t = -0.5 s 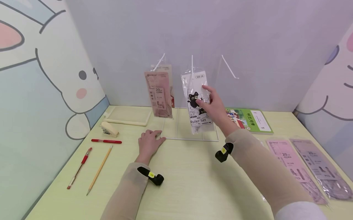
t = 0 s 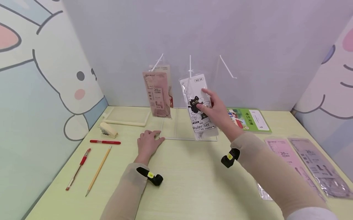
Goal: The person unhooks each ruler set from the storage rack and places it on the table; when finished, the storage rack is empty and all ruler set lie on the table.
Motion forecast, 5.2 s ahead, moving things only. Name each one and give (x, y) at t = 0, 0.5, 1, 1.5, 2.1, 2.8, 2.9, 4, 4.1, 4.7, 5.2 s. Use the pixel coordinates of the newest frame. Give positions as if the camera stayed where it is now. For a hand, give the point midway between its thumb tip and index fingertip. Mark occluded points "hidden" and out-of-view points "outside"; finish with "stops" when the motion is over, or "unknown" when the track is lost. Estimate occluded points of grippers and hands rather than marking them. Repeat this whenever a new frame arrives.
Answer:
white ruler set with black cat: (199, 106) (200, 110) (204, 111) (205, 112) (217, 122) (232, 147) (233, 148) (238, 167) (238, 167) (238, 168) (238, 174)
right hand: (200, 96) (201, 100) (203, 102) (204, 104) (219, 112) (232, 134) (232, 136) (234, 158) (235, 158) (235, 159) (223, 138)

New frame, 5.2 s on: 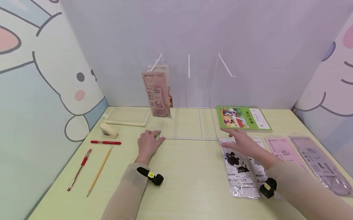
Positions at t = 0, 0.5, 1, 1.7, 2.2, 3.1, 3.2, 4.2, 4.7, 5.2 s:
pink ruler set: (157, 95) (157, 95) (157, 95) (157, 94) (156, 95) (169, 95) (168, 95) (169, 99) (167, 99) (183, 107)
right hand: (223, 137) (199, 122) (178, 110) (161, 103) (159, 100) (168, 88) (168, 88) (168, 91) (167, 91) (186, 98)

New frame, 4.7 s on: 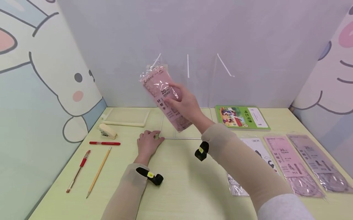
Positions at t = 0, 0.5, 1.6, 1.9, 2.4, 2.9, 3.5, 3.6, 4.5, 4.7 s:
pink ruler set: (167, 99) (183, 107) (203, 140) (207, 151) (210, 164) (210, 168) stops
right hand: (166, 90) (186, 97) (208, 134) (209, 144) (211, 157) (211, 163) (206, 132) (203, 125) (178, 93) (172, 92)

